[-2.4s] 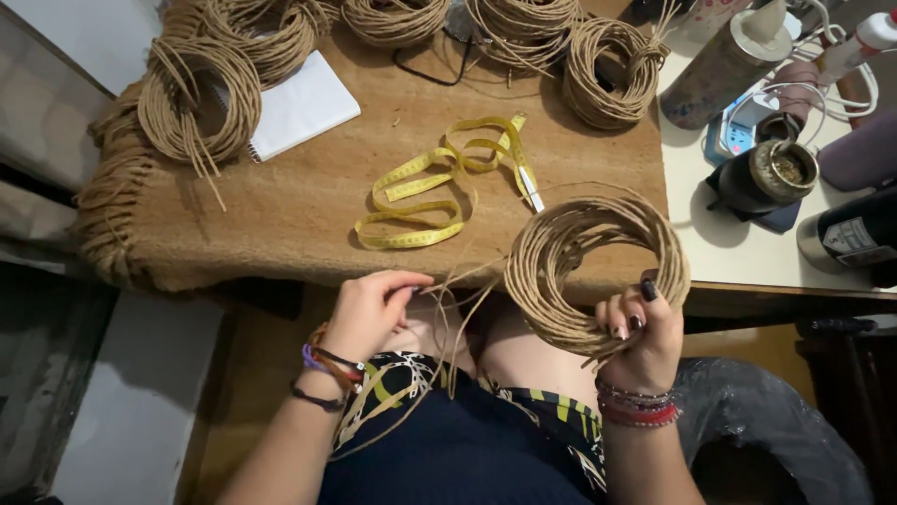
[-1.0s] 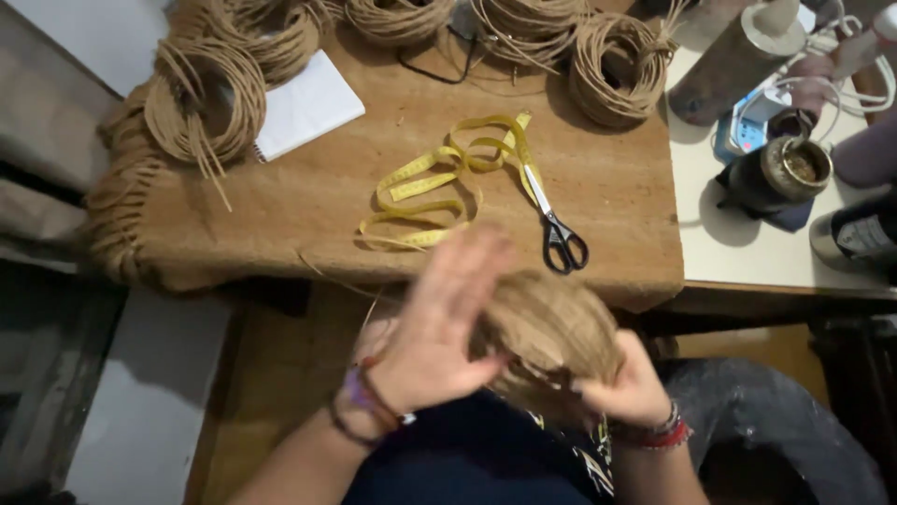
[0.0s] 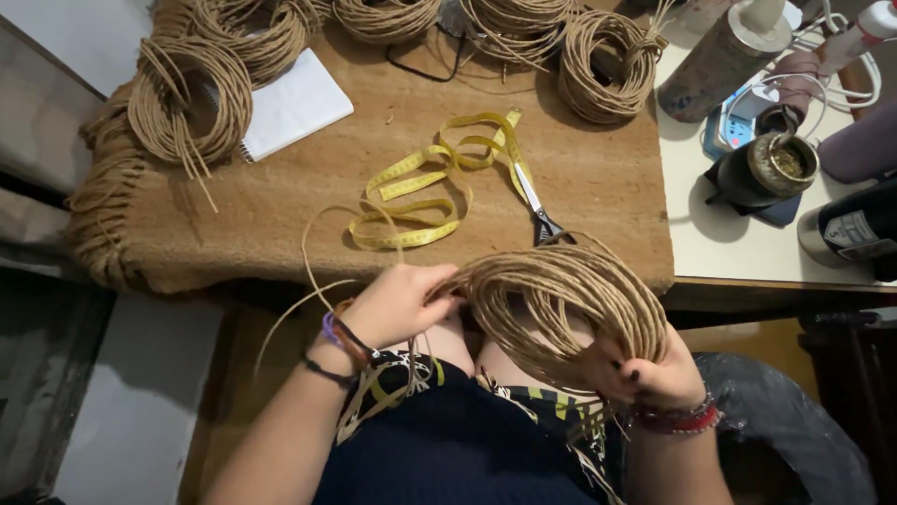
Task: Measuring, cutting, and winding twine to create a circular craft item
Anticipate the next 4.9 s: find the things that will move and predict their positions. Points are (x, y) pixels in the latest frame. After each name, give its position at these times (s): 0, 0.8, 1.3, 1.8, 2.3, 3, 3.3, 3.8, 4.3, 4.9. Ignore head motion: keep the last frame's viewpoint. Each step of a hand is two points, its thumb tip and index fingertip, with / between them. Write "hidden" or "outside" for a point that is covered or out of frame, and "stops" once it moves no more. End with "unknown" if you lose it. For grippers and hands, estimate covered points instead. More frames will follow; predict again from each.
coil of tan twine: (561, 311) (576, 331) (626, 293) (594, 262) (508, 297) (484, 346) (476, 352) (493, 313) (487, 319) (508, 310)
left hand: (453, 304)/(465, 281) (483, 260)/(464, 173) (469, 290)/(477, 284) (484, 368)/(485, 362) (524, 369)/(509, 368) (494, 292)/(481, 305) (479, 288)/(498, 294) (505, 337)/(511, 305) (504, 325)/(504, 345) (418, 335)/(390, 351)
right hand: (674, 365)/(639, 297) (688, 391)/(676, 387) (726, 349)/(704, 348) (563, 316)/(552, 321) (526, 343)/(522, 339) (507, 387)/(497, 316) (505, 370)/(495, 285) (542, 312)/(531, 269) (524, 334)/(517, 280) (533, 328)/(524, 286)

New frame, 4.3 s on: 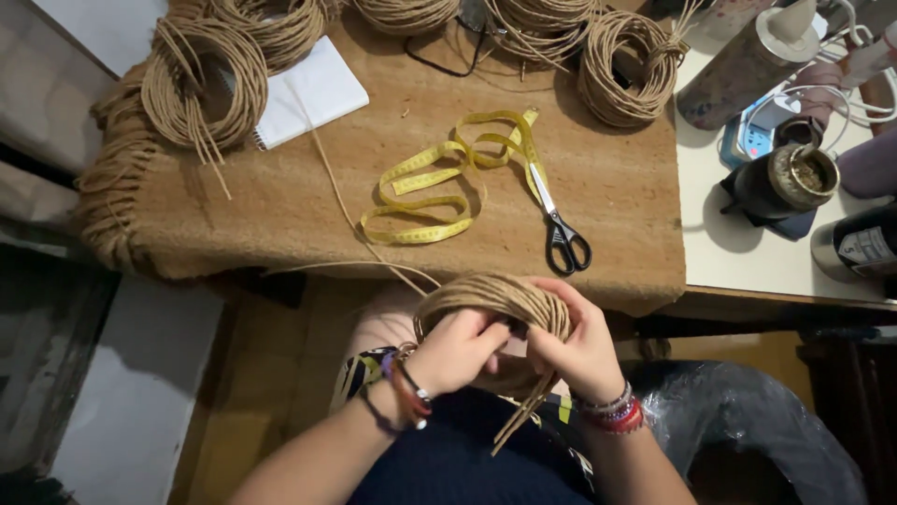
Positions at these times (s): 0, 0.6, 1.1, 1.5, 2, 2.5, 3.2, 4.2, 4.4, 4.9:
coil of tan twine: (493, 320) (516, 312) (502, 349) (511, 321) (505, 309) (548, 321) (500, 356) (488, 311) (488, 312) (509, 300)
yellow measuring tape: (444, 175) (458, 183) (465, 178) (465, 178) (465, 178) (472, 184) (468, 169) stops
left hand: (511, 327)/(510, 347) (426, 334)/(397, 350) (497, 297)/(481, 313) (425, 249)/(443, 252) (524, 317)/(518, 315) (447, 320)/(447, 329) (513, 307)/(523, 319) (523, 303)/(518, 263) (518, 315)/(523, 297) (514, 345)/(499, 286)
right hand: (531, 336)/(525, 282) (539, 331)/(531, 288) (547, 381)/(544, 279) (550, 327)/(548, 269) (545, 325)/(546, 262) (582, 338)/(576, 282) (549, 360)/(519, 302) (530, 330)/(524, 264) (534, 331)/(532, 276) (559, 292)/(544, 271)

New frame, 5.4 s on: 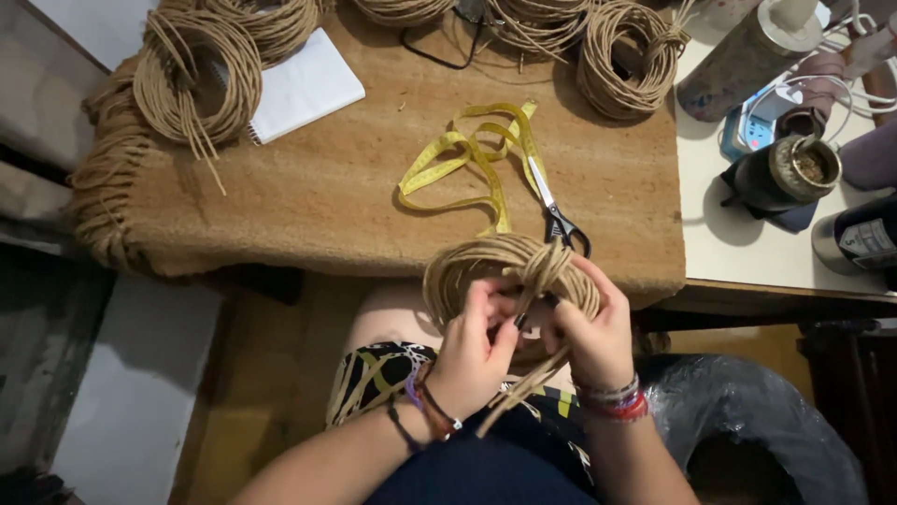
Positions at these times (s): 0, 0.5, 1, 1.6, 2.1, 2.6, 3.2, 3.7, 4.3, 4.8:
coil of tan twine: (510, 292) (535, 279) (528, 277) (500, 209) (515, 212) (517, 203) (517, 207) stops
left hand: (512, 325)/(512, 286) (454, 350)/(497, 347) (424, 262)/(449, 290) (477, 241)/(489, 267) (534, 236)/(536, 264) (543, 244)/(543, 255) (547, 230)/(567, 228) (549, 230)/(559, 230) (557, 221)/(559, 234) (541, 189)/(544, 178)
right hand: (556, 309)/(558, 261) (564, 301)/(575, 247) (553, 302)/(572, 245) (533, 228)/(566, 199) (550, 248)/(587, 214) (573, 222)/(582, 196) (590, 215)/(587, 211) (616, 196)/(609, 196) (577, 213)/(599, 196) (582, 215)/(575, 206)

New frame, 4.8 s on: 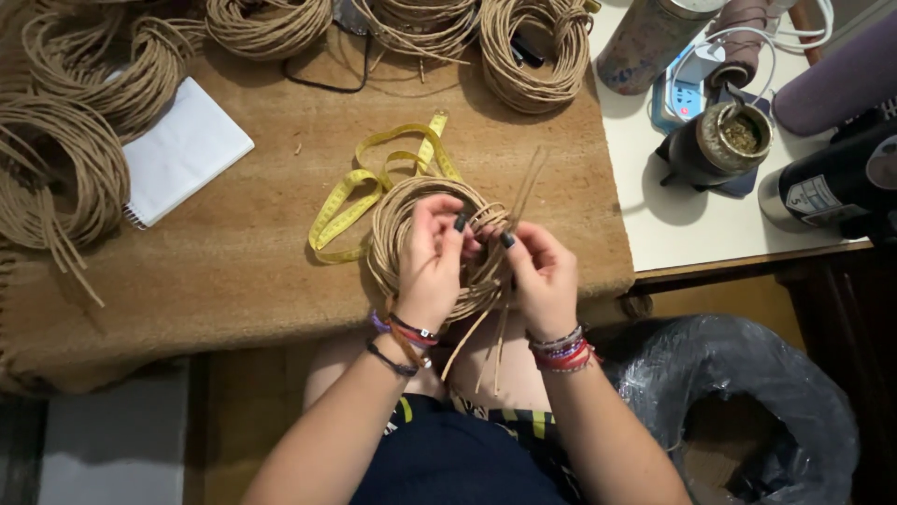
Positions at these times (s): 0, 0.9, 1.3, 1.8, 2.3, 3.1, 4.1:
coil of tan twine: (439, 247) (435, 277) (440, 284) (443, 285) (437, 288) stops
left hand: (454, 221)/(457, 207) (510, 245)/(517, 256) (481, 251)/(478, 216) (496, 245)/(450, 197) (474, 229)/(464, 225) (475, 234)/(466, 228) (496, 246)/(503, 243)
right hand: (506, 237)/(498, 227) (500, 270)/(479, 262) (517, 277)/(494, 279) (541, 289)/(525, 312) (510, 309)/(523, 328) (527, 295)/(530, 326) (503, 259)/(489, 250)

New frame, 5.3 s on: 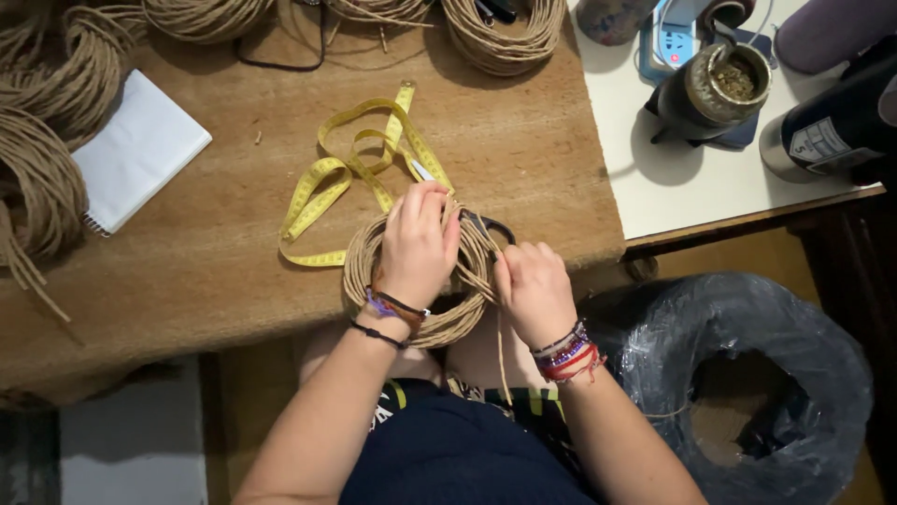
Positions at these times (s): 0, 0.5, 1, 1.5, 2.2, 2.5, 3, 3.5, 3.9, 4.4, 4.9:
coil of tan twine: (421, 276) (420, 277) (420, 276) (428, 278) (427, 280) (432, 278) (428, 280) (425, 279) (427, 279) (423, 275) (441, 283)
left hand: (457, 215)/(447, 208) (458, 214)/(450, 206) (458, 215)/(449, 206) (433, 226)/(461, 212) (458, 227)/(465, 214) (450, 224)/(459, 214) (457, 228)/(459, 224) (452, 224)/(452, 223) (454, 222)/(458, 216) (448, 217)/(451, 213) (417, 221)/(422, 214)
right hand: (496, 257)/(510, 275) (501, 259)/(497, 251) (507, 256)/(495, 215) (486, 237)/(493, 192) (471, 246)/(478, 178) (509, 263)/(530, 215) (494, 242)/(488, 230) (489, 269)/(498, 243) (484, 238)/(482, 226) (453, 263)/(487, 198) (458, 282)/(478, 208)

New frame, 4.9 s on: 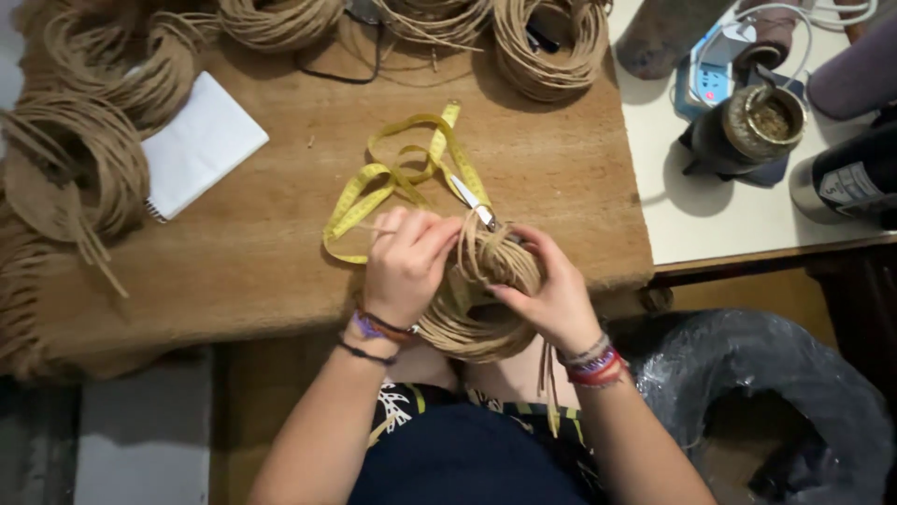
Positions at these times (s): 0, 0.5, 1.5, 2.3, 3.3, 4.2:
coil of tan twine: (474, 290) (463, 329) (385, 231) outside hidden hidden
single strand of tan twine: hidden hidden hidden hidden (592, 388) (692, 386)
left hand: (457, 229)/(462, 223) (379, 252)/(381, 248) (372, 287)/(337, 248) (431, 261)/(439, 231) (650, 411)/(674, 404) (651, 409)/(648, 425)
right hand: (487, 292)/(512, 223) (499, 313)/(499, 259) (448, 236)/(467, 166) (468, 273)/(466, 220) (616, 400)/(631, 375) (805, 418)/(784, 410)

